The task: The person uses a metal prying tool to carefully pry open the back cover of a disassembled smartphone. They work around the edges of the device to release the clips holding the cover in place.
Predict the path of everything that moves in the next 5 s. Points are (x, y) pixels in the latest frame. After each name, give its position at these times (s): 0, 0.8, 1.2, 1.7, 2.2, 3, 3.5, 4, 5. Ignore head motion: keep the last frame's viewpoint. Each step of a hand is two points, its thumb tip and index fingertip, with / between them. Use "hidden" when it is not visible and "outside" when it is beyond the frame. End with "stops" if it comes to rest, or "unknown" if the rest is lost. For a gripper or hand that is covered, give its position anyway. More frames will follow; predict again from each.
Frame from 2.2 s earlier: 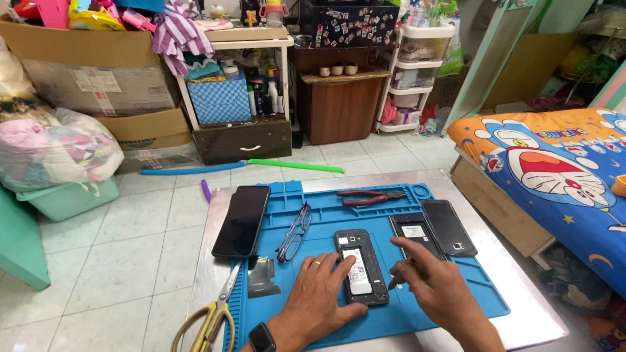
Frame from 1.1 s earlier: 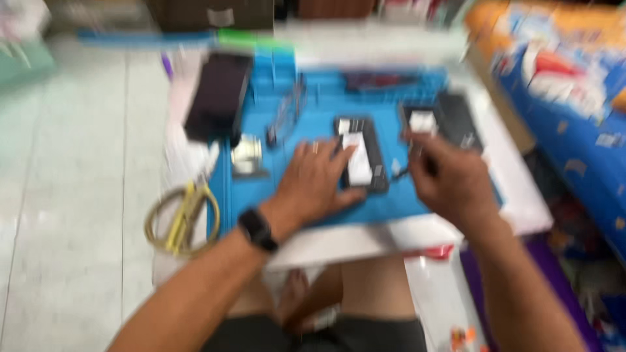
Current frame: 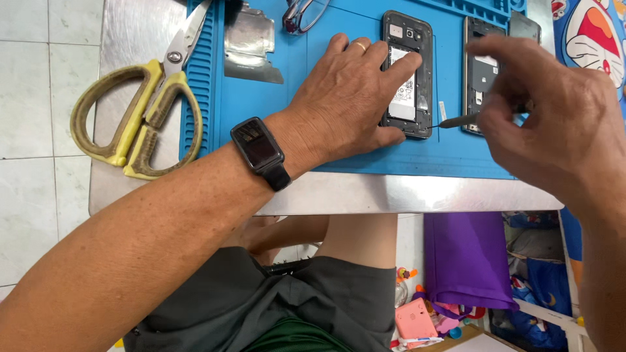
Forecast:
thin metal screwdriver-like prying tool: (469, 118) (466, 124) (467, 126) (475, 132) (467, 122) (469, 113) (481, 99) (470, 96) (502, 89)
right hand: (497, 94)/(477, 47) (482, 93)/(470, 55) (467, 126)/(456, 93) (475, 133)/(464, 126) (480, 103)/(460, 87) (478, 103)/(470, 70) (491, 89)/(476, 37) (475, 83)/(488, 28) (502, 75)/(561, 36)

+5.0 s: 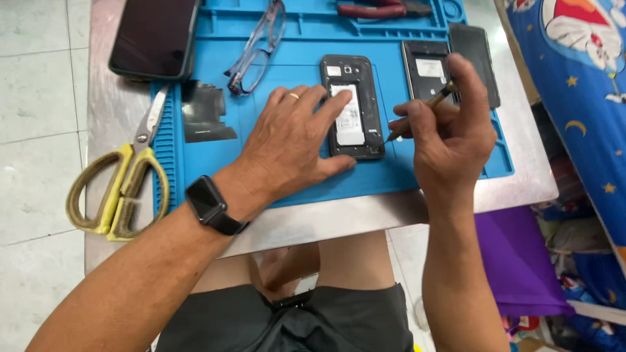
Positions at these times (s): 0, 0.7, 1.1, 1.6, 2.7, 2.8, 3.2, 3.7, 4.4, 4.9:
thin metal screwdriver-like prying tool: (419, 112) (426, 119) (417, 119) (417, 120) (404, 132) (396, 135) (392, 127) (390, 127) (381, 129) (383, 129)
right hand: (415, 101)/(451, 60) (441, 100)/(459, 77) (431, 99)/(447, 79) (429, 102)/(444, 82) (417, 118)/(433, 106) (410, 126)/(419, 111) (395, 90)/(411, 79) (374, 88)/(394, 87) (388, 88)/(388, 87) (373, 130)/(343, 101)

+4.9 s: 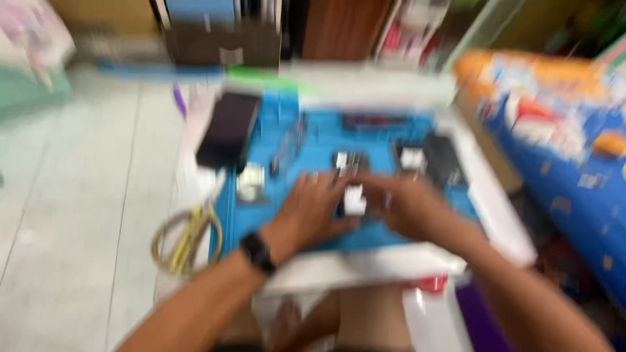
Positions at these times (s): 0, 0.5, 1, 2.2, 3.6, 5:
thin metal screwdriver-like prying tool: (376, 201) (377, 202) (377, 197) (380, 197) (383, 197) (389, 191)
right hand: (370, 202)/(348, 181) (373, 190)/(365, 163) (374, 192)/(368, 150) (382, 172)/(373, 159) (377, 186)/(374, 160) (383, 192)/(361, 159)

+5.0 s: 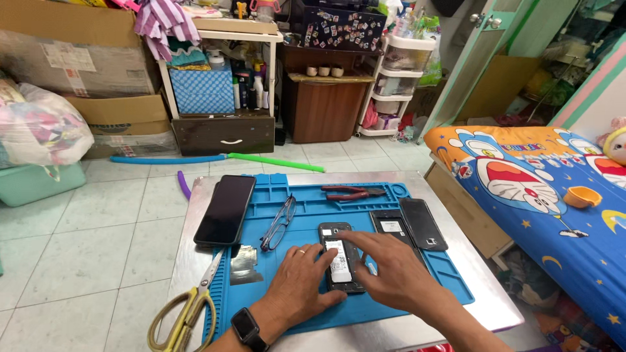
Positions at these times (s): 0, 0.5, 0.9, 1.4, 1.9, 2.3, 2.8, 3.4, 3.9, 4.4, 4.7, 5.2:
right hand: (359, 262)/(337, 234) (370, 275)/(343, 243) (364, 256)/(344, 234) (361, 254)/(345, 234) (360, 238)/(353, 235) (360, 257)/(337, 235) (354, 254)/(342, 236) (364, 258)/(346, 231) (363, 256)/(347, 230) (364, 262)/(343, 236) (364, 265)/(336, 239) (357, 259)/(345, 242)

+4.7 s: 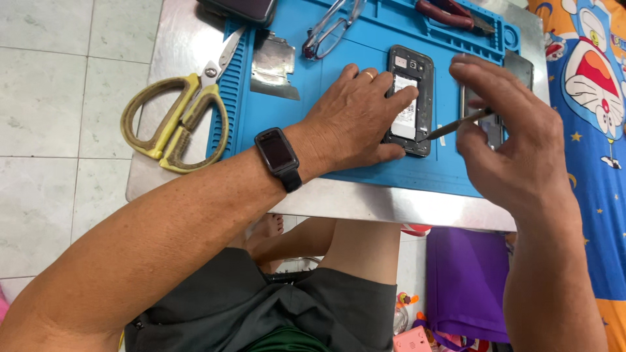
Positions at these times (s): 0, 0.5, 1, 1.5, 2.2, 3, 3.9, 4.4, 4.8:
thin metal screwdriver-like prying tool: (456, 125) (451, 132) (455, 127) (454, 128) (454, 128) (473, 133) (457, 128) (445, 130) (454, 125)
right hand: (474, 125)/(454, 69) (460, 113)/(455, 80) (472, 119)/(469, 64) (465, 96)/(468, 86) (462, 105)/(472, 69) (513, 109)/(524, 83) (472, 101)/(482, 71) (465, 103)/(447, 88) (470, 92)/(466, 78)

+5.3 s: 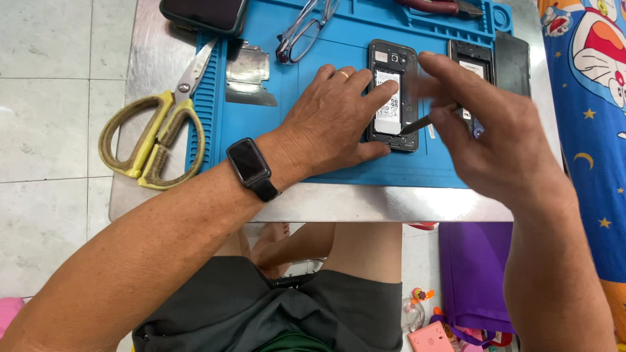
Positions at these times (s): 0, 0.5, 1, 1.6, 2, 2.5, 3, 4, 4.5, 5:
thin metal screwdriver-like prying tool: (426, 120) (438, 113) (428, 121) (427, 114) (425, 113) (445, 109) (441, 112) (432, 118) (424, 114) (418, 113)
right hand: (438, 110)/(429, 57) (429, 104)/(452, 48) (432, 108)/(429, 66) (414, 102)/(427, 59) (440, 106)/(441, 45) (430, 109)/(434, 78) (423, 98)/(424, 59) (453, 89)/(438, 57) (443, 100)/(415, 54) (412, 91)/(416, 45)

